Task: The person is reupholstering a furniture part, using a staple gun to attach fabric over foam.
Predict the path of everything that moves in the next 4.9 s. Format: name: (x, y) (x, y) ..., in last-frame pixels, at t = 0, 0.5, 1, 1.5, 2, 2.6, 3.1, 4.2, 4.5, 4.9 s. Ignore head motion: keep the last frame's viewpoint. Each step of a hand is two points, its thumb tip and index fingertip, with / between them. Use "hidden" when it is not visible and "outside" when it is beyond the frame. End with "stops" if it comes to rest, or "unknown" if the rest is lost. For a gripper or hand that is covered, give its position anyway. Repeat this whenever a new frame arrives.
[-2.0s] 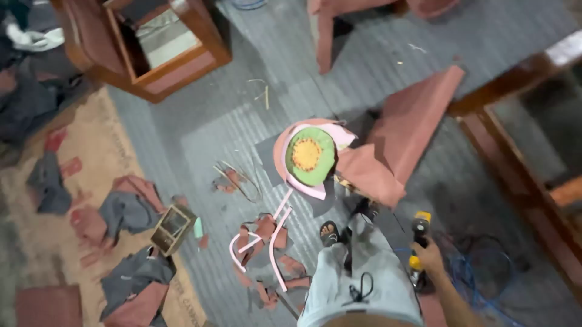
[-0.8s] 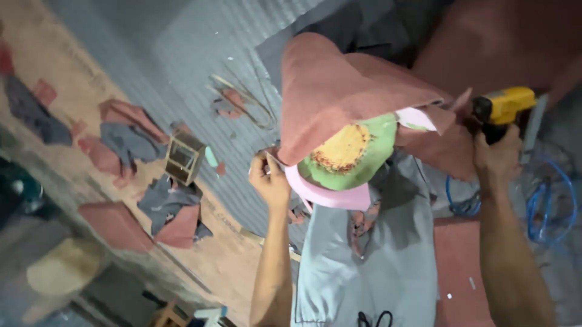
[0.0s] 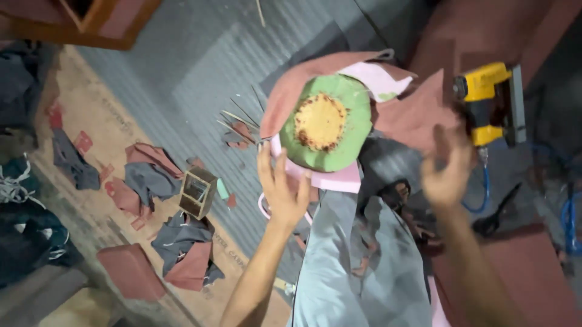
yellow pneumatic staple gun: (486, 102) (486, 102) (486, 102) (486, 102) (486, 102) (486, 102) (486, 102) (323, 200) (317, 191) (323, 195)
cylindrical armrest with pink foam and reddish fabric: (323, 120) (352, 132) (359, 154) (357, 152) (353, 148) (349, 144) (343, 149) (349, 146) stops
left hand: (312, 174)/(291, 153) (274, 140)/(277, 143) (263, 125)/(270, 130) (297, 149)/(291, 125) (311, 157)/(286, 125) (305, 151)/(291, 119) (309, 152)/(298, 120) (308, 157)/(292, 122) (309, 157)/(289, 122) (308, 163)/(291, 126)
right hand: (426, 154)/(447, 134) (298, 178)/(303, 153) (306, 119)/(310, 116) (306, 157)/(294, 145) (323, 159)/(319, 153) (320, 155)/(312, 146) (328, 166)/(317, 149) (345, 230)/(343, 182) (339, 225)/(333, 180) (340, 226)/(338, 184)

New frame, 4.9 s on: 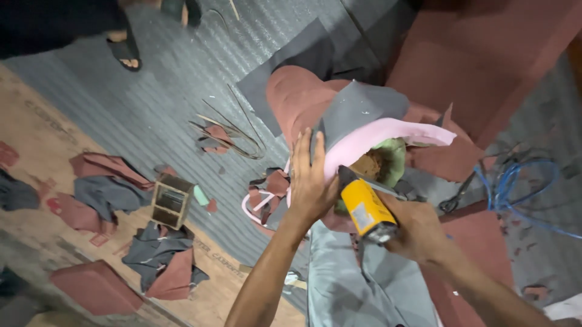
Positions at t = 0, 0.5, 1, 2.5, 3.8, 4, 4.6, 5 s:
yellow pneumatic staple gun: (368, 207) (370, 211) (363, 215) (353, 206) (348, 205) (344, 205) (349, 205) (349, 206)
cylindrical armrest with pink foam and reddish fabric: (350, 141) (358, 143) (348, 142) (333, 143) (325, 137) stops
left hand: (338, 173)/(318, 135) (335, 179)/(309, 150) (332, 179)/(304, 153) (324, 181)/(294, 171) (322, 181)/(294, 175) (328, 182)/(294, 179) (336, 179)/(294, 177) (336, 181)/(299, 177)
right hand: (380, 233)/(374, 191) (382, 232)/(375, 193) (379, 229)/(363, 190) (371, 219)/(353, 181) (371, 218)/(349, 181) (371, 213)/(353, 184) (380, 216)/(361, 180) (375, 220)/(362, 184)

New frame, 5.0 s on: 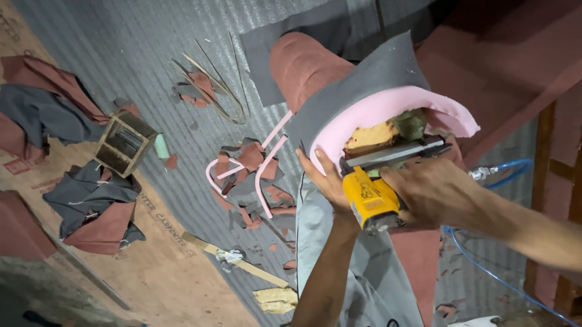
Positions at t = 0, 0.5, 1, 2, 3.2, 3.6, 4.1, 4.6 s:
yellow pneumatic staple gun: (374, 193) (388, 204) (373, 237) (396, 174) (418, 180) (412, 163) (453, 143) (469, 156)
cylindrical armrest with pink foam and reddish fabric: (361, 116) (358, 124) (349, 128) (411, 162) (395, 137) (394, 138) (386, 132) (360, 133)
left hand: (353, 164)/(316, 150) (334, 182)/(300, 158) (341, 217)/(307, 183) (384, 229)/(396, 224) (385, 200)/(375, 191) (384, 207)/(383, 204) (382, 214)/(373, 209) (372, 217)/(377, 212)
right hand: (386, 213)/(383, 173) (410, 217)/(393, 182) (384, 258)/(392, 227) (423, 214)/(430, 184) (418, 211)/(433, 185) (415, 179)/(432, 167) (441, 162)/(474, 142) (344, 197)/(350, 180)

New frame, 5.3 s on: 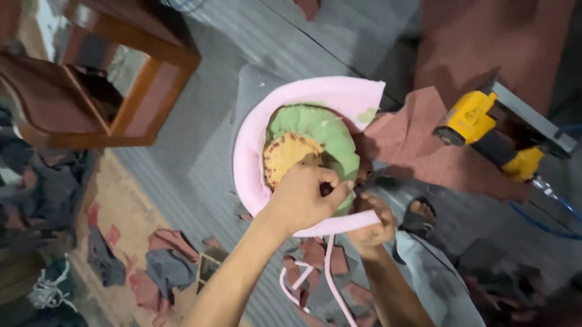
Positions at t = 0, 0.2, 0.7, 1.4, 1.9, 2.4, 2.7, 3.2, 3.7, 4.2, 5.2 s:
yellow pneumatic staple gun: (496, 132) (496, 132) (496, 132) (496, 132) (496, 132) (484, 144) (492, 179) (387, 232) (405, 234) (401, 284) (404, 301)
cylindrical armrest with pink foam and reddish fabric: (298, 153) (306, 161) (307, 156) (304, 179) (296, 180) (285, 174) (284, 172) (273, 164) (271, 170) (268, 173) (296, 169)
left hand: (348, 189)/(330, 199) (353, 196)/(340, 207) (356, 227)/(332, 195) (357, 243)/(325, 216) (331, 218)/(281, 188) (312, 202)/(281, 184) (313, 200)/(281, 180) (306, 207)/(268, 178) (294, 200)/(265, 178) (275, 197)/(267, 183) (304, 257)/(278, 187)
right hand: (374, 231)/(363, 213) (378, 227)/(364, 210) (340, 193)/(352, 195) (323, 206)/(343, 152) (318, 194)/(344, 137) (447, 173)/(468, 136) (465, 197)/(467, 183) (344, 259)/(349, 241) (353, 256)/(367, 249) (359, 293)/(360, 259) (366, 310)/(372, 299)

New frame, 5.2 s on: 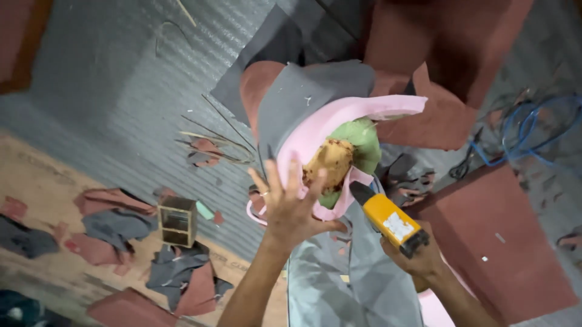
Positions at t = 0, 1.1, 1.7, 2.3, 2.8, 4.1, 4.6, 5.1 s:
yellow pneumatic staple gun: (391, 221) (406, 229) (396, 216) (405, 226) (401, 224) (378, 246) (373, 247) (369, 243)
cylindrical armrest with pink foam and reddish fabric: (320, 144) (345, 138) (350, 135) (366, 133) (365, 142) (382, 145) stops
left hand: (343, 225)/(314, 170) (365, 195)/(355, 197) (366, 173)/(361, 174) (378, 181)/(358, 168) (370, 180)/(333, 170) (372, 203)/(360, 160) (371, 195)/(367, 159) (368, 187)/(367, 156)
right hand: (383, 242)/(384, 233) (394, 243)/(393, 229) (389, 236)/(390, 219) (391, 245)/(393, 232) (390, 242)/(392, 223) (360, 264)/(360, 258) (358, 265)/(358, 261) (351, 265)/(353, 259)

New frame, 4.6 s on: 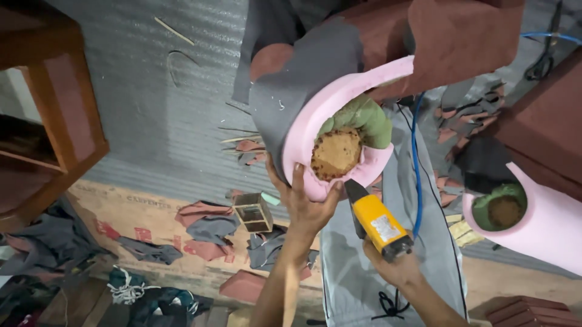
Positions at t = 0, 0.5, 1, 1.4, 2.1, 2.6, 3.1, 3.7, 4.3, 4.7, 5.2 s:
yellow pneumatic staple gun: (377, 222) (369, 220) (367, 222) (373, 225) (460, 204) (476, 60) (474, 10) (569, 14) stops
cylindrical armrest with pink foam and reddish fabric: (329, 132) (326, 128) (329, 126) (334, 128) (329, 138) (331, 150) (347, 135) (366, 151) (391, 142) (378, 130) (374, 132)
left hand: (341, 182)/(300, 163) (335, 176)/(299, 161) (329, 172)/(300, 161) (310, 186)/(305, 163) (333, 192)/(298, 176) (325, 155)/(291, 126) (345, 110)/(339, 90) (390, 112)/(410, 88) (397, 146)/(432, 121) (387, 151)/(403, 127) (381, 140)/(424, 122)
right hand: (367, 241)/(370, 236) (358, 243)/(361, 236) (356, 246)/(360, 235) (360, 248)/(361, 241) (424, 223)/(423, 212) (471, 89)/(487, 46) (429, 70)/(463, 22) (383, 112)/(378, 99) (408, 148)/(417, 131) (383, 166)/(397, 149) (395, 161)/(407, 147)

